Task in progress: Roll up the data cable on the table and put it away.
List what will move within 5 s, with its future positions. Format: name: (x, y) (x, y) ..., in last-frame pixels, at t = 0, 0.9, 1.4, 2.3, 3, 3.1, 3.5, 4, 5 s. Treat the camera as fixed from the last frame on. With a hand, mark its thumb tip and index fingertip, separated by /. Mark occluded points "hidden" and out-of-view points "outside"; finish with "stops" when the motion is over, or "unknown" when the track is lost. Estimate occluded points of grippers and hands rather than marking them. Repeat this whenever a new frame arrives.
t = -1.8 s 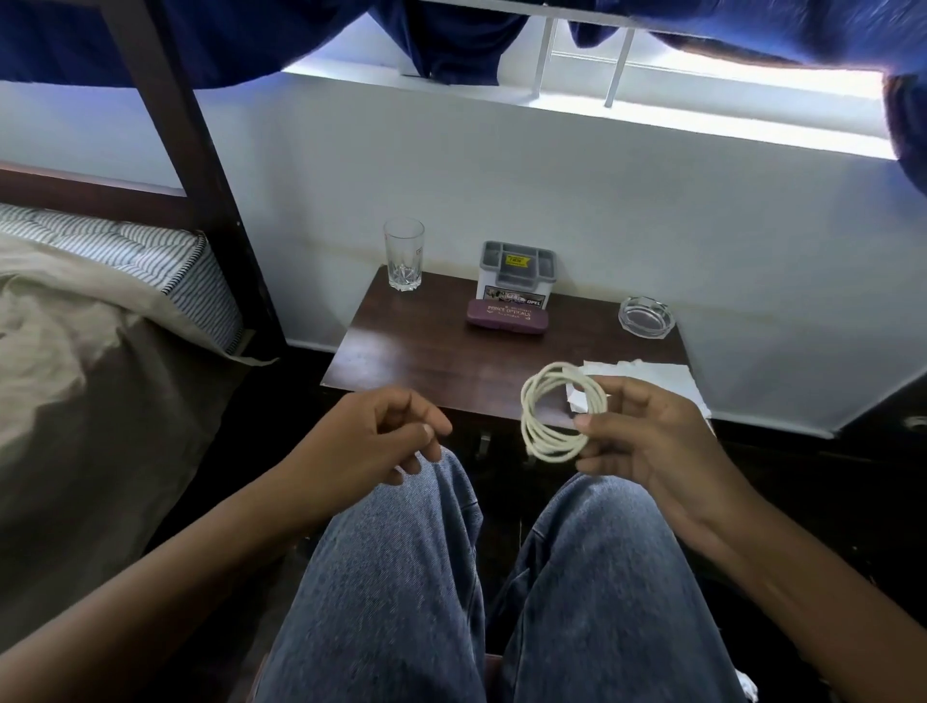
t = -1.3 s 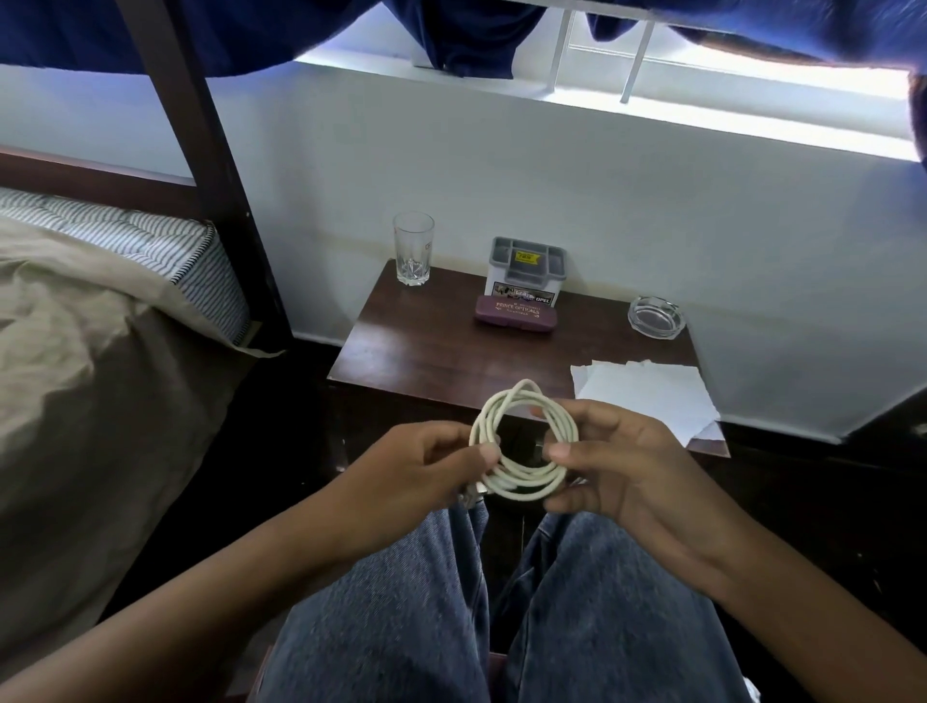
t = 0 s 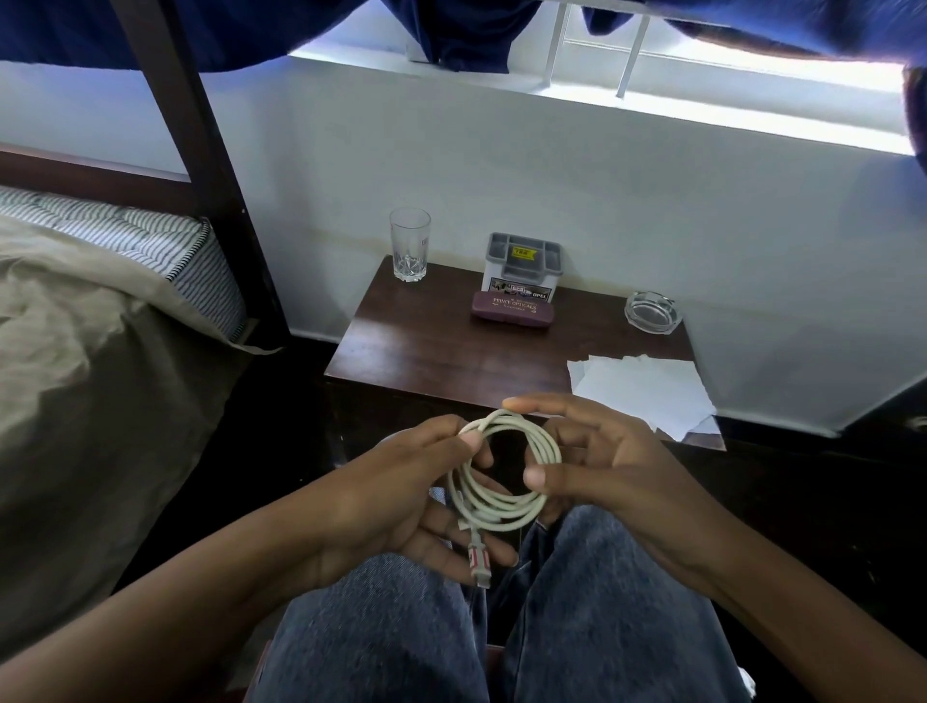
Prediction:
coiled white data cable: (504, 471) (458, 397) (488, 423) (510, 448) (506, 444) (499, 437) (511, 442) (605, 331) (576, 319)
left hand: (487, 434)/(494, 473) (431, 395)/(458, 401) (464, 421)/(489, 438) (485, 444)/(509, 458) (476, 435)/(501, 440) (470, 429)/(495, 428) (456, 422)/(489, 406) (538, 347)/(559, 346) (524, 338)/(528, 306)
right hand: (519, 479)/(498, 408) (508, 471)/(506, 482) (535, 439)/(523, 445) (525, 462)/(513, 446) (532, 469)/(511, 434) (525, 470)/(508, 422) (540, 454)/(533, 426) (617, 345)/(616, 333) (589, 323)/(589, 322)

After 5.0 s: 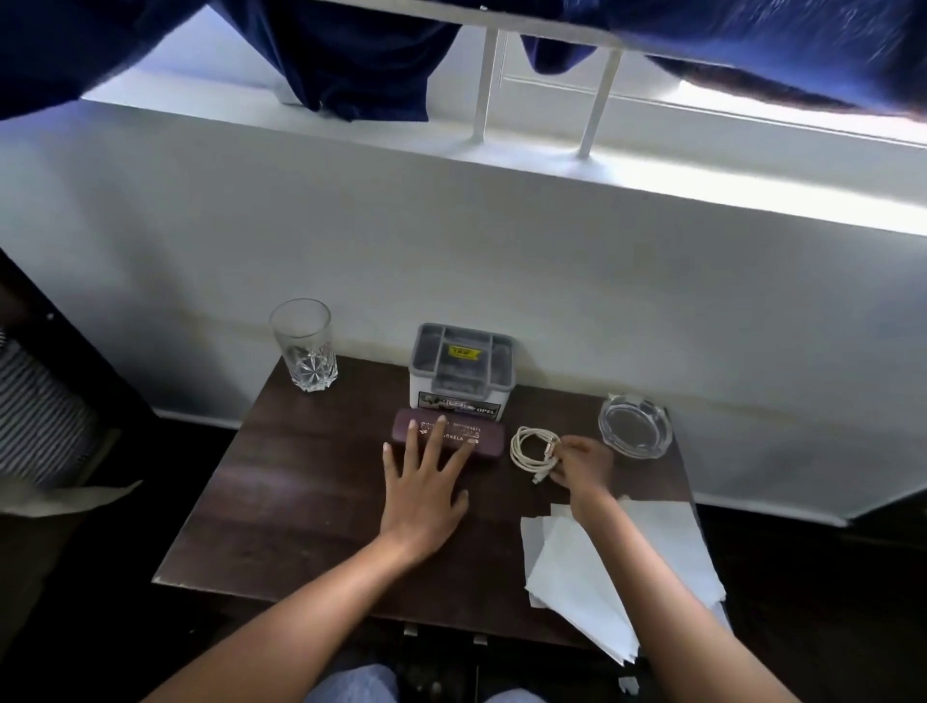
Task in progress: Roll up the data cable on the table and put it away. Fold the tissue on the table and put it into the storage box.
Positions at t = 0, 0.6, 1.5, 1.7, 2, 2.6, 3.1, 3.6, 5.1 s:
small bunch of white tissues: hidden hidden hidden hidden hidden (574, 548) (547, 551) (475, 534) (482, 529)
loose pile of white tissues: (608, 573) (608, 573) (608, 573) (608, 573) (597, 569) (558, 581) (554, 633) stops
left hand: (463, 486)/(468, 434) (442, 575)/(461, 551) (511, 595)/(524, 565) (589, 614)/(599, 562) (566, 604)/(559, 571) (545, 597)/(540, 532) (537, 506)/(544, 499) (459, 500)/(471, 503) (458, 485)/(486, 490)
right hand: (552, 448)/(553, 442) (565, 549)/(566, 549) (615, 519)/(606, 511) (666, 541)/(655, 529) (621, 551)/(616, 530) (596, 532)/(585, 521) (575, 506)/(580, 507) (618, 525)/(613, 529) (593, 500)/(595, 471)

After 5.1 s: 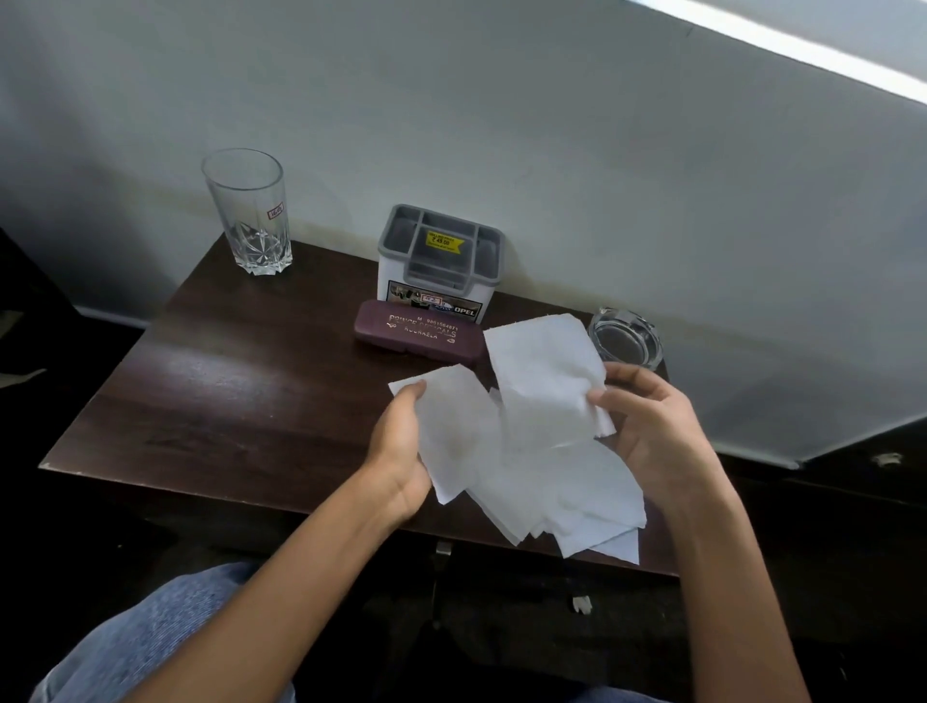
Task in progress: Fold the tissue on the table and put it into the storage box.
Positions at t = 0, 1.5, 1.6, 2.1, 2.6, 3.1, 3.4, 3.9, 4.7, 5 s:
small bunch of white tissues: (455, 429) (508, 428) (508, 423) (507, 422) (473, 422) (467, 445) (476, 444) (481, 444) (514, 446) (513, 492)
left hand: (429, 379)/(461, 387) (477, 378)/(517, 385) (481, 385)/(518, 387) (482, 397)/(517, 396) (450, 389)/(477, 390) (441, 409)/(461, 411) (449, 408)/(470, 410) (467, 392)/(510, 399) (500, 398)/(529, 407) (516, 470)/(535, 443)
right hand: (585, 398)/(589, 369) (529, 402)/(528, 379) (529, 400)/(530, 373) (524, 408)/(524, 378) (579, 404)/(575, 381) (567, 475)/(578, 475) (596, 427)/(598, 431) (482, 436)/(482, 436) (538, 404)/(546, 396) (540, 427)/(538, 372)

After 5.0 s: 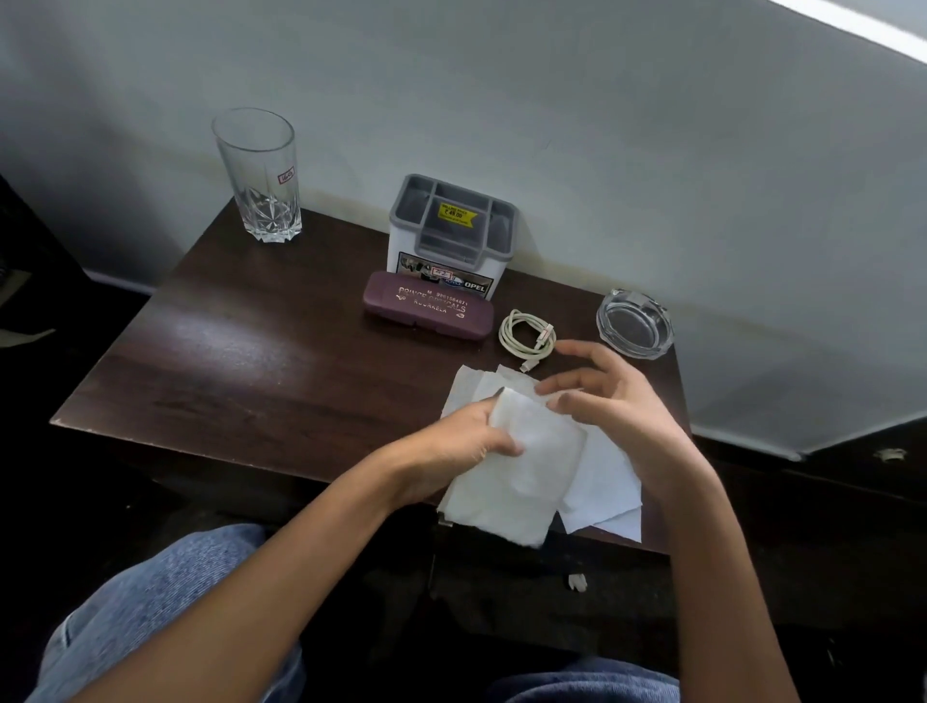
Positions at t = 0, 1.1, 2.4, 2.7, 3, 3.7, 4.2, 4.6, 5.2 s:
small bunch of white tissues: (519, 467) (531, 385) (513, 357) (508, 204) (483, 139) (462, 186) stops
left hand: (522, 445)/(542, 419) (491, 394)/(499, 374) (474, 344)/(450, 315) (371, 315)/(384, 297) (380, 320)/(405, 308) (392, 325)/(420, 315) (428, 342)/(455, 342) (473, 385)/(498, 387) (472, 391)/(495, 392)
right hand: (548, 404)/(548, 349) (569, 399)/(567, 375) (553, 372)/(561, 354) (554, 199)/(556, 178) (526, 108)/(509, 85) (472, 184)/(465, 164) (619, 356)/(607, 353) (539, 424)/(536, 421) (508, 427)/(525, 433)

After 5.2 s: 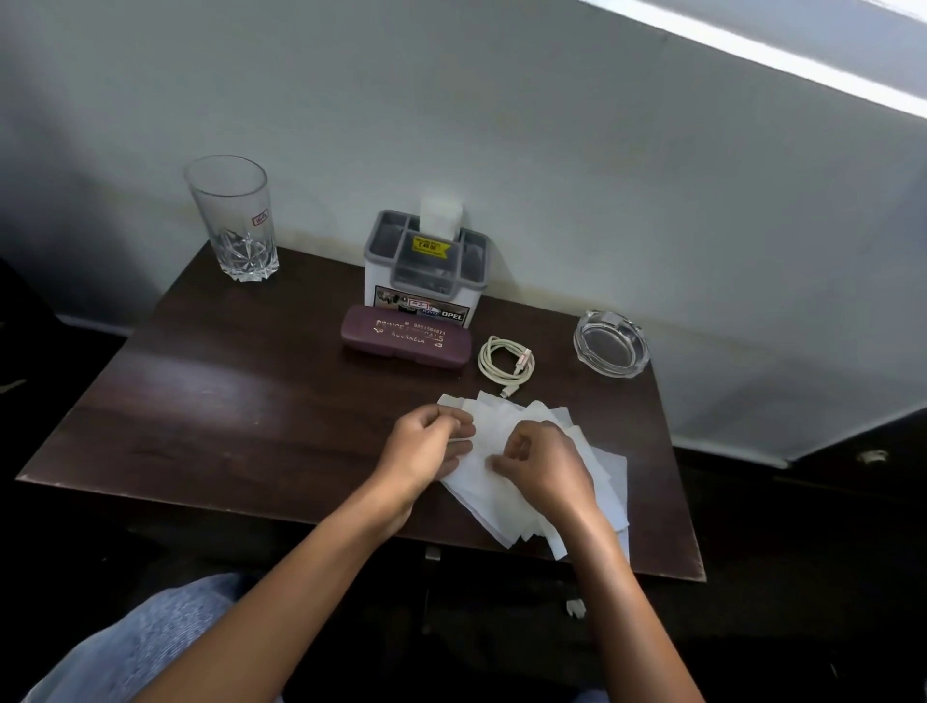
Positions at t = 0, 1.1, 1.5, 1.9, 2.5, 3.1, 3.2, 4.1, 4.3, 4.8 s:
small bunch of white tissues: (514, 464) (502, 436) (503, 434) (507, 437) (414, 404) (421, 398) (427, 397) (479, 407) (498, 426) (480, 424)
left hand: (452, 420)/(475, 421) (478, 397)/(505, 396) (475, 402)/(506, 403) (490, 412)/(516, 411) (395, 377)/(409, 377) (400, 365)/(411, 369) (408, 368)/(422, 370) (461, 387)/(484, 384) (474, 397)/(504, 396) (463, 408)/(478, 398)
right hand: (491, 455)/(508, 459) (570, 378)/(563, 381) (540, 404)/(544, 404) (524, 404)/(532, 402) (521, 471)/(533, 467) (566, 404)/(567, 408) (566, 383)/(571, 388) (531, 387)/(529, 392) (537, 381)/(530, 378) (559, 379)/(550, 378)

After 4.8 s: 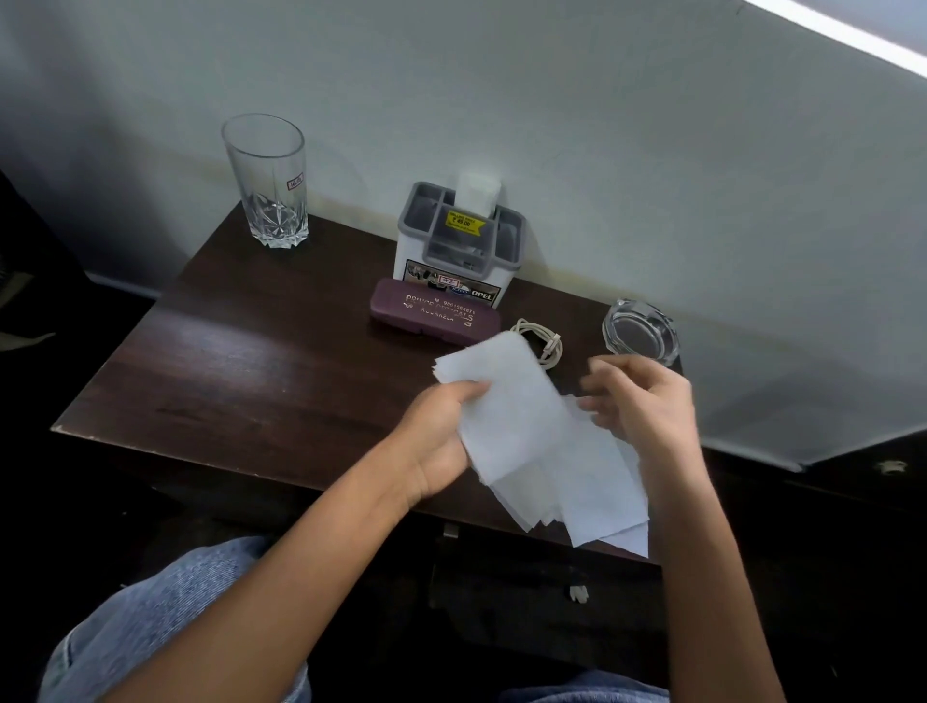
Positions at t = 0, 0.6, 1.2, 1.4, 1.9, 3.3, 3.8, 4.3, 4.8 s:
small bunch of white tissues: (508, 406) (467, 406) (512, 433) (522, 436) (526, 423) (540, 399) (529, 359) (553, 226) (519, 228)
left hand: (492, 389)/(508, 380) (447, 389)/(457, 384) (482, 369)/(532, 388) (474, 359)/(537, 388) (493, 348)/(547, 378) (470, 380)/(501, 384) (475, 354)/(478, 330) (430, 332)/(454, 328) (442, 349)/(464, 344)
right hand: (593, 366)/(584, 364) (553, 456)/(558, 461) (518, 392)/(528, 401) (522, 375)/(518, 379) (544, 364)/(548, 355) (593, 398)/(573, 385) (564, 363)/(563, 345) (599, 209)/(586, 193) (517, 216)/(538, 180)

